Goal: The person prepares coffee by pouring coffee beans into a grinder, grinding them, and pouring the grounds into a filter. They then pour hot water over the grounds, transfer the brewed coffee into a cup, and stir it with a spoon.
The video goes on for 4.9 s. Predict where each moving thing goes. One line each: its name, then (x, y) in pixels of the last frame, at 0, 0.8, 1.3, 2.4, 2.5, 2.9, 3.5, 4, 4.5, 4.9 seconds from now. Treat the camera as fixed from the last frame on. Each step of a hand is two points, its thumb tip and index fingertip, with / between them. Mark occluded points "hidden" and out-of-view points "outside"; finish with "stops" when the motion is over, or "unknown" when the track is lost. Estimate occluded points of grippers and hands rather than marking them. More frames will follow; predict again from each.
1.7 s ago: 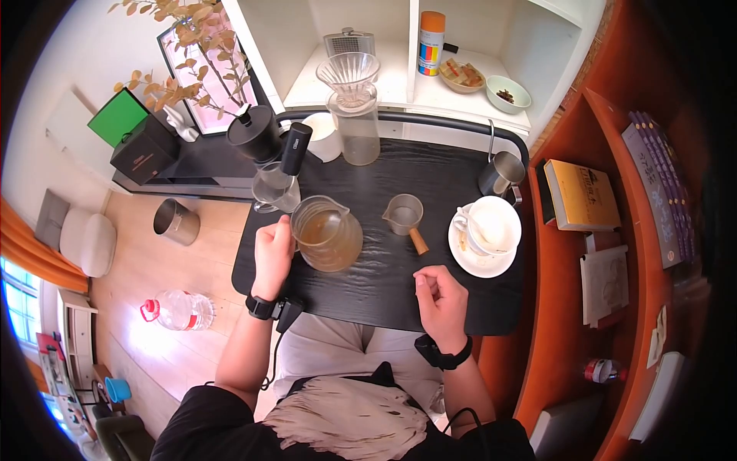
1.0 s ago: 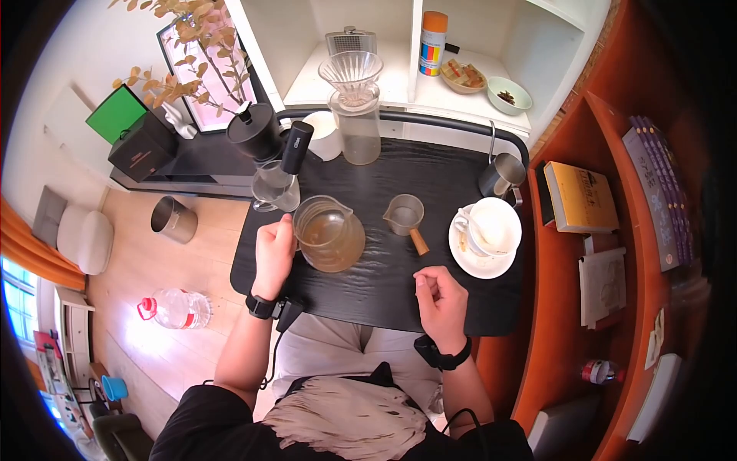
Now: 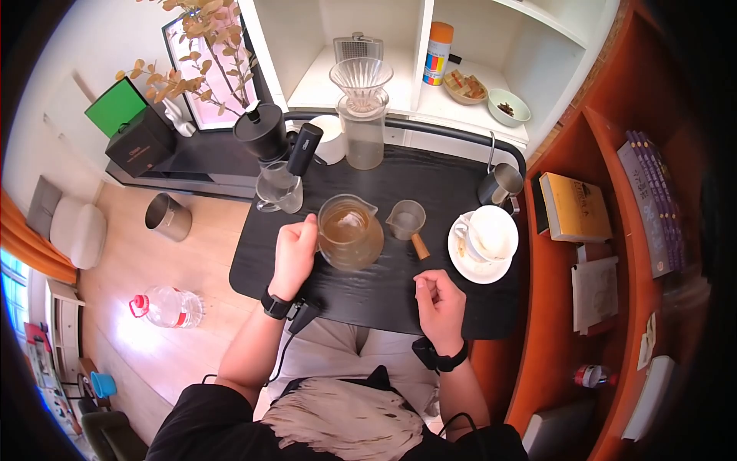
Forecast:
ribbed glass coffee server: (350, 233) (348, 237) (345, 238) (356, 213) (359, 210) (371, 206) (385, 202) (401, 196) (410, 197) (410, 188)
left hand: (311, 214)/(309, 250) (312, 218)/(307, 252) (308, 220)/(304, 257) (339, 194)/(320, 214) (345, 192)/(324, 208) (364, 190)/(341, 201) (387, 193)/(365, 194) (405, 190)/(395, 179) (417, 195)/(415, 181) (419, 200)/(421, 189)

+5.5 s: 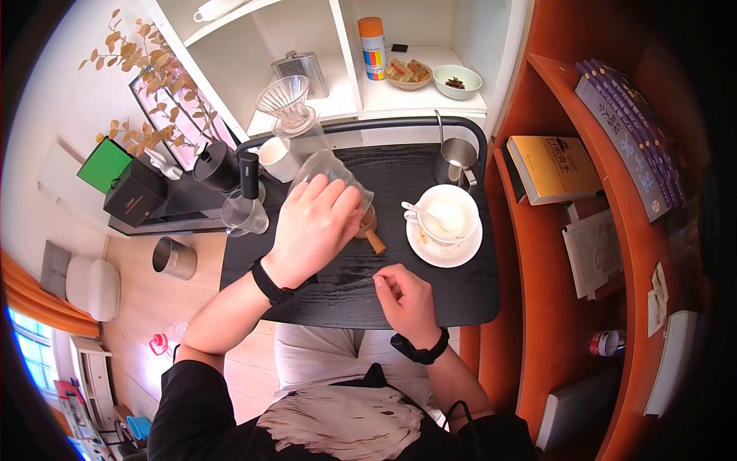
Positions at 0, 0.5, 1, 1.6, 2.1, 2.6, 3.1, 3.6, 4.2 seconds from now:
ribbed glass coffee server: (332, 181) (332, 184) (334, 187) (332, 190) (329, 184) (327, 176) (326, 179) (324, 183) (311, 207)
left hand: (355, 213)/(350, 208) (354, 219)/(348, 217) (343, 237)/(350, 227) (339, 240)/(347, 232) (342, 227)/(335, 223) (339, 208)/(330, 205) (336, 209)/(329, 204) (327, 199)/(313, 193) (281, 204)/(274, 209)

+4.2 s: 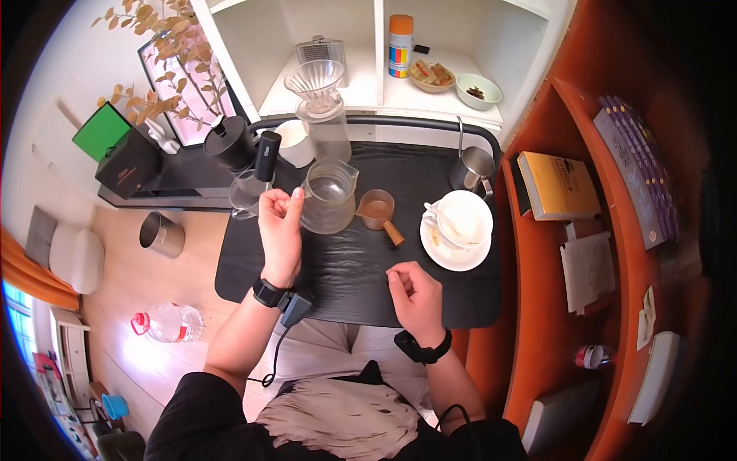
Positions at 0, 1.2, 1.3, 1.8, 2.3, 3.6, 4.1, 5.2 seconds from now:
ribbed glass coffee server: (328, 197) (374, 152) (375, 149) (374, 143) stops
small glass measuring cup with wooden handle: (375, 211) (375, 211) (375, 211) (375, 211) (384, 214) (376, 207) (330, 218) (300, 237)
steel gooseneck kettle: (472, 169) (472, 169) (472, 169) (472, 169) (472, 169) (504, 158) (425, 226) (370, 233)
left hand: (299, 190)/(290, 195) (358, 167)/(359, 168) (361, 163)/(360, 165) (341, 187)/(340, 205) (403, 246)/(371, 256) (384, 231)/(371, 248) (319, 237)/(309, 248) (308, 270)/(300, 268)
right hand: (391, 274)/(393, 274) (390, 273)/(392, 274) (390, 272)/(392, 273) (393, 272)/(392, 277) (456, 275)/(446, 283) (533, 176)/(525, 188) (475, 264)/(456, 279) (349, 289)/(354, 284)

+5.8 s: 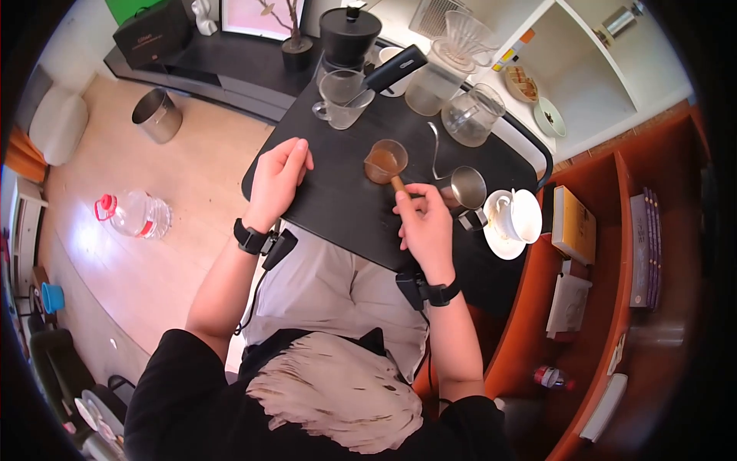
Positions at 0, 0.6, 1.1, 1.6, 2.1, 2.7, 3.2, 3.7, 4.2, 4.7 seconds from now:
small glass measuring cup with wooden handle: (386, 163) (386, 163) (386, 163) (399, 155) (449, 135) (402, 192) (398, 190) (397, 191) (396, 193) (489, 165)
left hand: (305, 142)/(307, 169) (311, 150)/(307, 175) (313, 154)/(308, 175) stops
right hand: (398, 195)/(404, 192) (411, 189)/(399, 192) (410, 189)/(400, 188) (435, 187)/(421, 190) (508, 183)/(483, 177) (429, 221)/(419, 221) (423, 218)/(413, 216) (421, 220)/(412, 218) (420, 220)/(408, 222) (512, 212)/(498, 208)

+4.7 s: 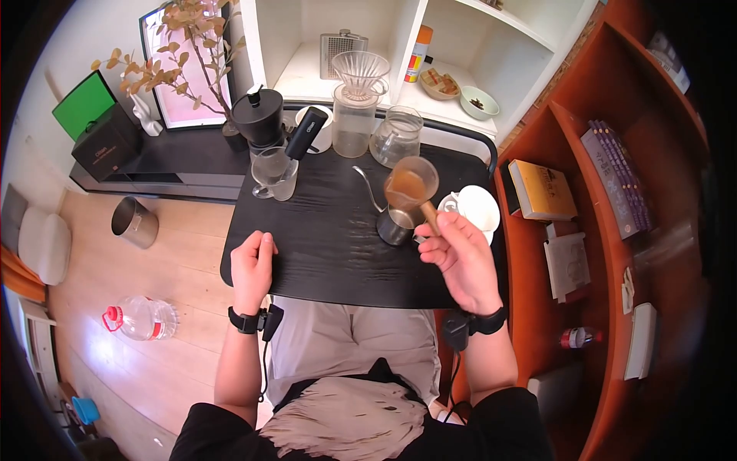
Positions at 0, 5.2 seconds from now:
small glass measuring cup with wooden handle: (411, 184) (447, 176)
right hand: (445, 218)/(433, 219) (471, 208)/(465, 200)

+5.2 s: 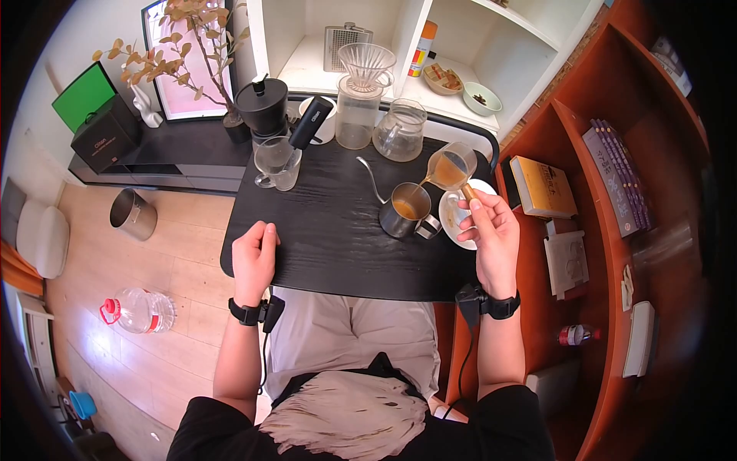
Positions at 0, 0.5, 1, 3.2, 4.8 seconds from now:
small glass measuring cup with wooden handle: (451, 168) (451, 168) hidden (419, 195) (421, 195)

